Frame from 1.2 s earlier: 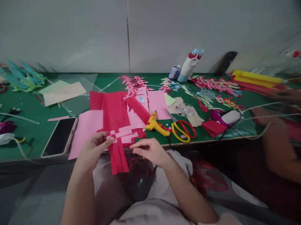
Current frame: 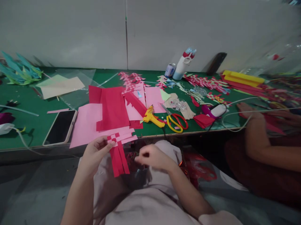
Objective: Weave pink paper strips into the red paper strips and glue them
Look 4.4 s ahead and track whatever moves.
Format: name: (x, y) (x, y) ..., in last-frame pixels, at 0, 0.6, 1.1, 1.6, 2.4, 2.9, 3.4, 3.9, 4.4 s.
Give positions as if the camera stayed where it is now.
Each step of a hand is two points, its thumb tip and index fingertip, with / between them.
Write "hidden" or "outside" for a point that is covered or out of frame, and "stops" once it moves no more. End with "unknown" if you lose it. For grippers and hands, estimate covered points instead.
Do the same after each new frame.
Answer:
woven red and pink paper strips: (119, 142) (121, 141) (119, 141) (109, 137) (124, 123) (125, 123) stops
yellow hot glue gun: (150, 117) (150, 117) (150, 117) (150, 117) (150, 116) (153, 113) (158, 112) (157, 114) (148, 120)
left hand: (116, 142)/(114, 139) (118, 142)/(117, 139) (116, 141)/(114, 139) (107, 137)/(105, 135) (123, 121)/(122, 116) (120, 129)/(122, 125) (124, 132)/(128, 126) (123, 133)/(127, 127) (123, 131)/(125, 122)
right hand: (143, 150)/(150, 158) (127, 148)/(124, 147) (140, 139)/(139, 141) (148, 139)/(152, 151) (152, 121)/(157, 116) (156, 118)/(157, 116) (160, 118)/(158, 120) (160, 120)/(156, 122) (152, 123)/(151, 130)

